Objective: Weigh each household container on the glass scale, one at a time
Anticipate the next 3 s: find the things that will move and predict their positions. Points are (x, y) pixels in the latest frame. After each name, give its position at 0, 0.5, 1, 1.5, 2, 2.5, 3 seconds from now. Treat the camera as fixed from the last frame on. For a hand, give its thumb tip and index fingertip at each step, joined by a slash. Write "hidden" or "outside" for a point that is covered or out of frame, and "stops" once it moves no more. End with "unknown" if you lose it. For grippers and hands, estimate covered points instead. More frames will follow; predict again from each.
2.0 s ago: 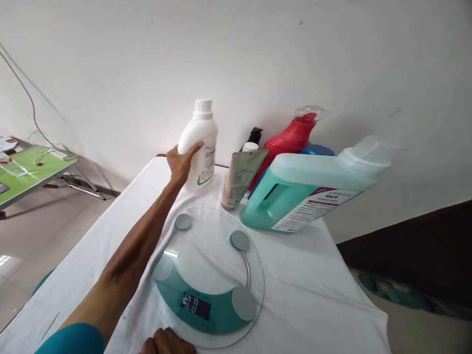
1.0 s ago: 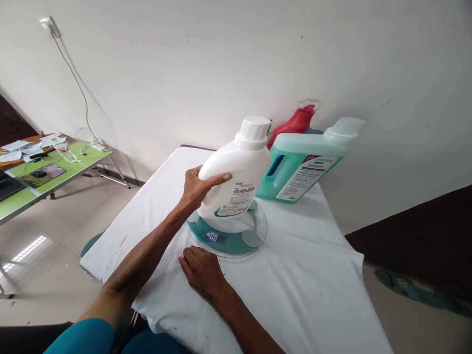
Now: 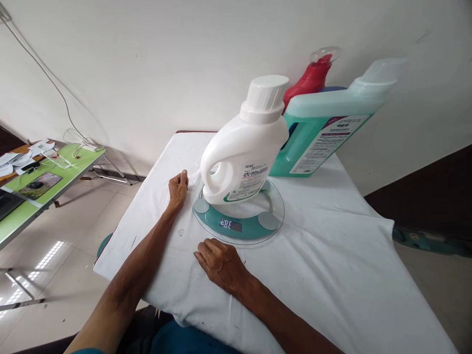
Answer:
large white detergent jug: (245, 153) (245, 153) (245, 153) (245, 153) (245, 153) (235, 157) (359, 137)
left hand: (188, 169)/(185, 186) (190, 170)/(185, 185) (191, 172)/(185, 187) (190, 172)/(185, 187) (198, 162)/(202, 157) (241, 145)/(218, 163) (396, 111)/(326, 143)

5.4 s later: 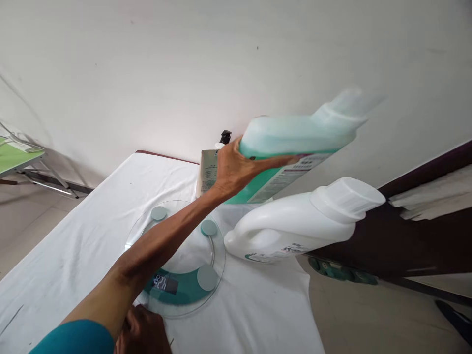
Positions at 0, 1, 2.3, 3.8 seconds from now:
translucent jug of green liquid: (288, 157) (174, 203) (183, 200) (183, 200)
left hand: (303, 152)/(262, 150) (153, 221)/(140, 207) (126, 206)/(124, 226) (129, 208)/(125, 227)
right hand: (111, 331)/(115, 337) (115, 321)/(119, 332) stops

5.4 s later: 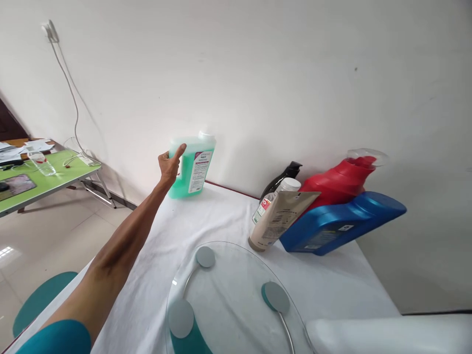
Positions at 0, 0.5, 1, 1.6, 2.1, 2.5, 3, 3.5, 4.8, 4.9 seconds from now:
beige squeeze tube: (279, 217) (279, 217) (277, 216) (264, 235) (247, 258) stops
left hand: (185, 145)/(172, 162) (173, 143)/(171, 152) (290, 244)/(273, 224) unknown

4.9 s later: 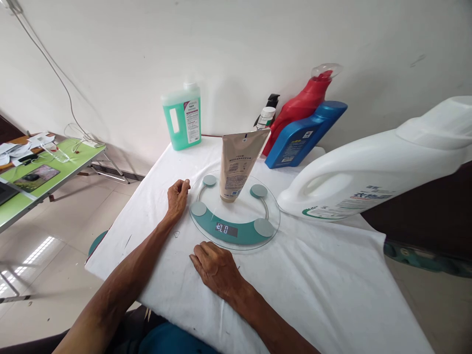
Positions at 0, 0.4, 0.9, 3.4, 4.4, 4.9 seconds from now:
beige squeeze tube: (239, 164) (239, 164) (239, 163) (213, 115) stops
small clear bottle with white cap: (265, 121) (265, 121) hidden (252, 122) (239, 171) (240, 174)
left hand: (188, 180)/(188, 192) (189, 179)/(188, 192) (249, 191)/(230, 156) (263, 133)/(250, 125) (243, 184)/(231, 166) (184, 170)/(189, 178)

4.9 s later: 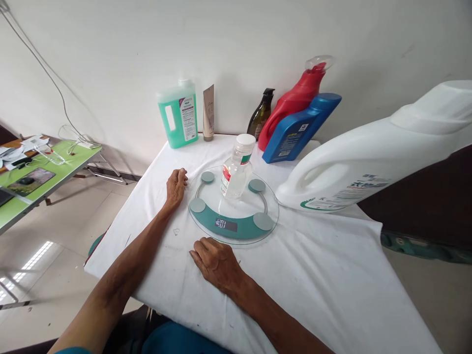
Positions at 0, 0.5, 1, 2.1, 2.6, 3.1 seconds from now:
left hand: (181, 167)/(187, 175) (186, 171)/(188, 177) (189, 174)/(189, 178) stops

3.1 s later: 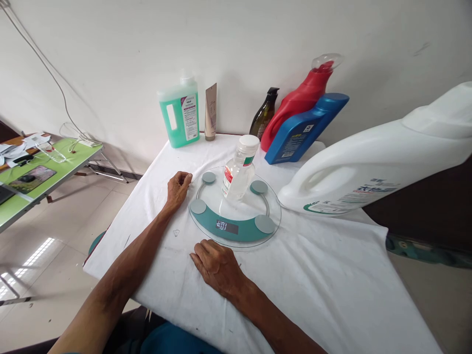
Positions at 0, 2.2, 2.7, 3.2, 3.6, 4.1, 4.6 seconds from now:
small clear bottle with white cap: (240, 170) (206, 123) (204, 127) stops
dark olive pump bottle: (264, 115) (264, 115) (267, 114) (251, 115) (234, 160) (236, 168) (235, 169)
left hand: (191, 175)/(190, 180) (226, 125)/(209, 109) (276, 121)/(263, 114) (259, 121)/(249, 114) (246, 170)/(236, 158) (248, 183)/(235, 167) (201, 167)/(204, 168)

